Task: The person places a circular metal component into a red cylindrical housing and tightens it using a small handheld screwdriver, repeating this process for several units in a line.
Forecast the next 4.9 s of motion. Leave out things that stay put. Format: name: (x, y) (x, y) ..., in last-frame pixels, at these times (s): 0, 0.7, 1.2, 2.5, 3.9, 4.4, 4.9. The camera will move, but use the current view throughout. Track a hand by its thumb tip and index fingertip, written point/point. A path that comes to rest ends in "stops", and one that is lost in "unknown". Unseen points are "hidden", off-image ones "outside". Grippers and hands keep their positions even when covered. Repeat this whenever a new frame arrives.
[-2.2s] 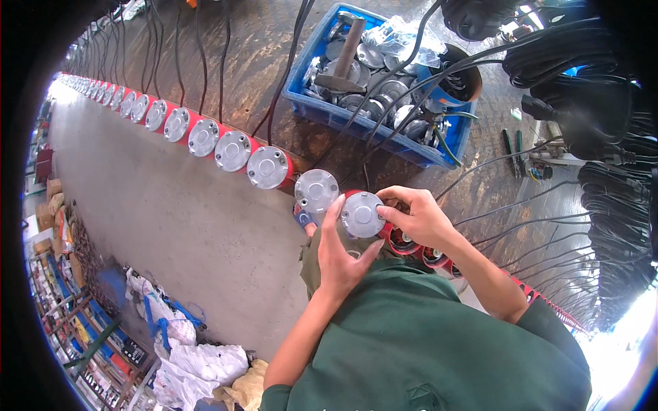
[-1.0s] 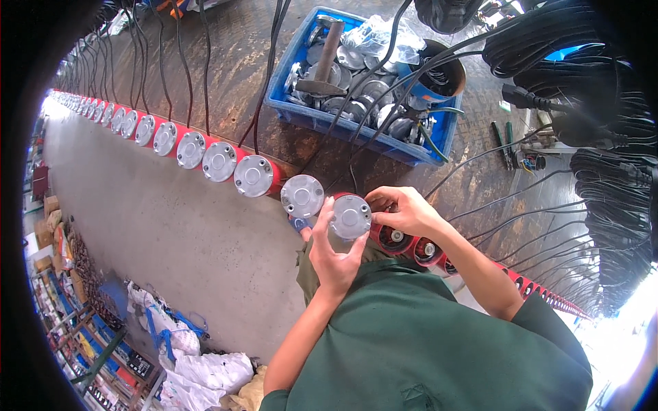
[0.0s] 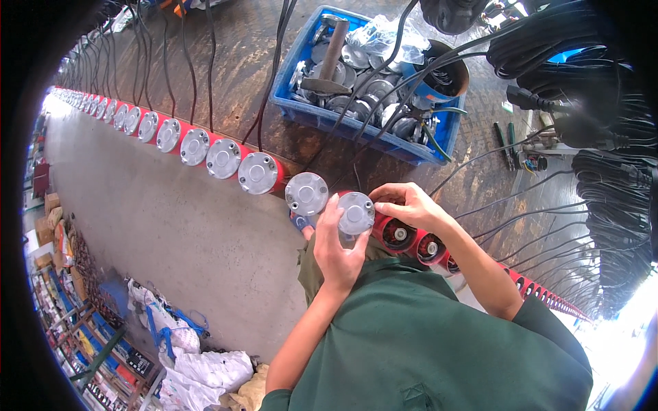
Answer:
round silver metal end cap: (355, 213) (356, 212) (365, 222) (370, 207) (381, 203) stops
green-handled pliers: (434, 129) (434, 129) (434, 129) (424, 201) hidden (415, 226) (386, 195)
left hand: (365, 229)/(342, 207) (368, 238)/(331, 219) (384, 231)/(339, 197) (367, 213)/(344, 195) (379, 212)/(339, 195) stops
right hand: (376, 208)/(369, 199) (355, 191)/(356, 180) (356, 182)/(354, 179) (455, 212)/(442, 184) (448, 217)/(433, 202) (440, 258)/(438, 239) (439, 196)/(393, 178)

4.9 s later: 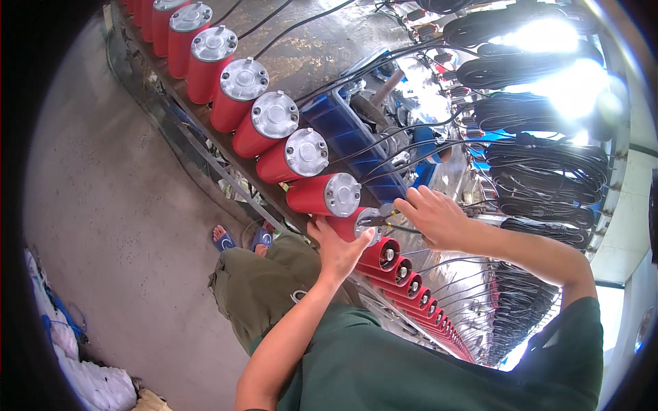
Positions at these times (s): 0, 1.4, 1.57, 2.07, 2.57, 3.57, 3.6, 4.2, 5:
round silver metal end cap: hidden hidden hidden hidden hidden hidden hidden (377, 167) (459, 220)
green-handled pliers: (391, 219) (385, 238) (389, 231) (393, 213) (387, 244) hidden hidden (411, 174) (411, 174)
left hand: (370, 231)/(319, 209) (375, 230)/(322, 209) (374, 230)/(322, 209) (376, 231)/(322, 208) (368, 230)/(321, 207) (380, 152)/(378, 147) (375, 149)/(372, 146) (373, 161)/(368, 163) (474, 231)/(463, 195)
right hand: (427, 229)/(403, 206) (409, 270)/(402, 263) (420, 244)/(412, 233) (420, 241)/(414, 226) (400, 269)/(387, 261) (423, 159)/(427, 157) (429, 153)/(430, 154) (440, 132)/(437, 133) (461, 207)/(460, 200)

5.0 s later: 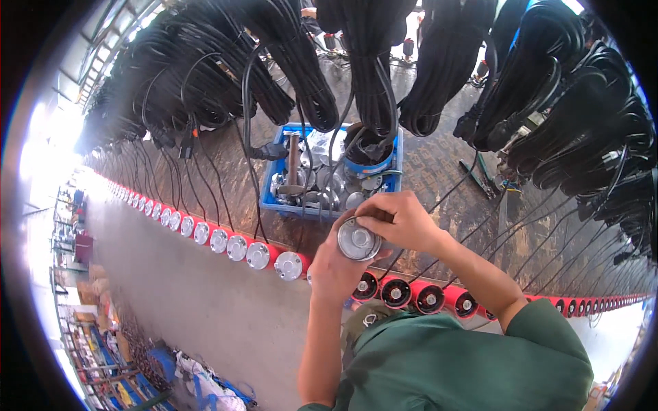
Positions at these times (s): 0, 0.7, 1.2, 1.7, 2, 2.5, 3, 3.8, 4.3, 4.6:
round silver metal end cap: (359, 238) (340, 241) (316, 261) (299, 310) (304, 312) (314, 312) (317, 319) (322, 318) (324, 317) (332, 316)
small dark ring washer: hidden hidden hidden hidden hidden (401, 270) (364, 285) (365, 284) (364, 284) hidden
left hand: (367, 245)/(356, 208) (350, 255)/(320, 219) (307, 265)/(297, 242) (287, 316)/(282, 294) (292, 319)/(288, 296) (305, 316)/(299, 294) (307, 322)/(302, 301) (313, 319)/(308, 300) (318, 318)/(313, 300) (322, 317)/(320, 298)
right hand: (362, 221)/(361, 212) (357, 254)/(365, 251) (373, 152)/(375, 149) (381, 154)/(384, 157) (392, 265)/(394, 264) (401, 269)/(403, 269) (369, 291)/(364, 280) (372, 290)/(361, 279) (371, 290)/(362, 279) (367, 307)/(356, 286)

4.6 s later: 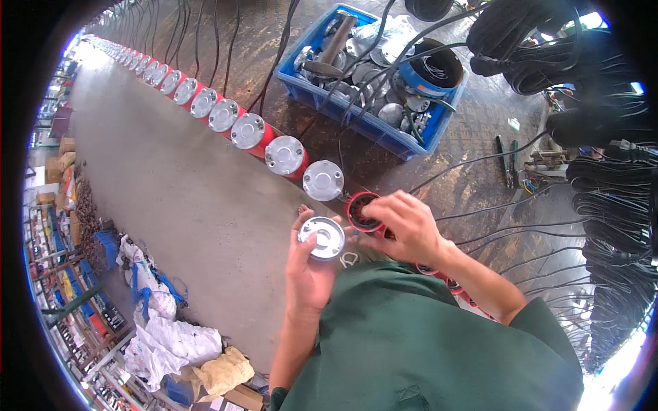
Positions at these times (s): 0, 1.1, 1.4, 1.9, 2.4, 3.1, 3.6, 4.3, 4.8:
round silver metal end cap: (321, 238) (367, 216) (368, 212) (368, 213) (368, 212) (368, 216) (374, 222) (369, 206) (376, 206)
green-handled pliers: (419, 116) (419, 116) (419, 116) (419, 116) (419, 116) (419, 116) (419, 116) (429, 145) (437, 170)
left hand: (309, 237)/(311, 210) (382, 236)/(345, 197) (383, 231)/(349, 194) (375, 232)/(363, 204) (374, 232)/(365, 207) (381, 224)/(354, 201) (394, 233)/(360, 196) (367, 215)/(352, 191) (376, 212)/(354, 188)
right hand: (367, 241)/(367, 211) (382, 212)/(382, 202) (390, 214)/(385, 202) (388, 215)/(382, 201) (389, 213)/(381, 203) (362, 176)/(362, 175) (375, 184)/(367, 178) (412, 130)/(443, 101) (449, 185)/(438, 154)

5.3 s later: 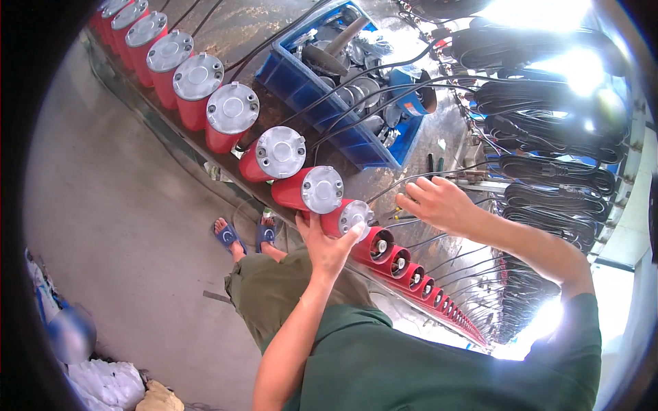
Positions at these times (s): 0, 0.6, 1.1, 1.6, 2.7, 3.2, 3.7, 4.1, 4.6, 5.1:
round silver metal end cap: hidden hidden hidden hidden hidden hidden hidden (385, 140) (429, 222) (424, 231)
green-handled pliers: (407, 204) (393, 225) (394, 239) (432, 222) (375, 228) (391, 174) (401, 141) stops
left hand: (356, 227)/(323, 199) (364, 227)/(324, 198) (362, 226)/(326, 199) (371, 242)/(337, 211) (351, 219)/(331, 199) (384, 158)/(387, 141) (355, 110)/(362, 87) (387, 156)/(389, 121) (430, 232)/(422, 189) (421, 260)/(417, 196)
right hand: (422, 209)/(408, 199) (428, 234)/(419, 223) (417, 240)/(407, 233) (419, 230)/(418, 240) (343, 218)/(364, 227) (379, 140)/(394, 124) (398, 80)/(404, 69) (434, 107)/(438, 103) (441, 209)/(441, 199) (420, 228)/(425, 218)

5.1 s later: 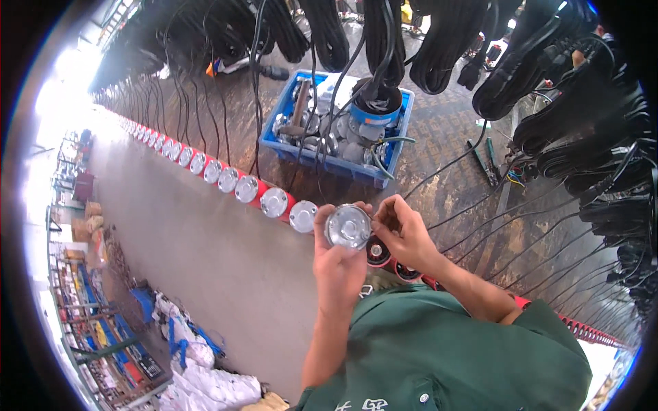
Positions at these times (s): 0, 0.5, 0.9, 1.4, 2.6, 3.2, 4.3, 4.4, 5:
round silver metal end cap: (347, 227) (319, 257) (324, 276) (319, 281) (329, 281) (385, 264) (379, 251) stops
left hand: (351, 253)/(327, 201) (331, 276)/(302, 237) (323, 289)/(308, 258) (315, 286)/(305, 264) (326, 282)/(316, 263) (381, 284)/(369, 265) (394, 263)/(361, 239) (394, 263)/(362, 239) (392, 264)/(372, 244)
right hand: (371, 226)/(379, 215) (390, 232)/(390, 226) (383, 239)/(389, 233) (387, 236)/(388, 232) (384, 255)/(377, 241) (396, 264)/(395, 251) (400, 247)/(389, 235) stops

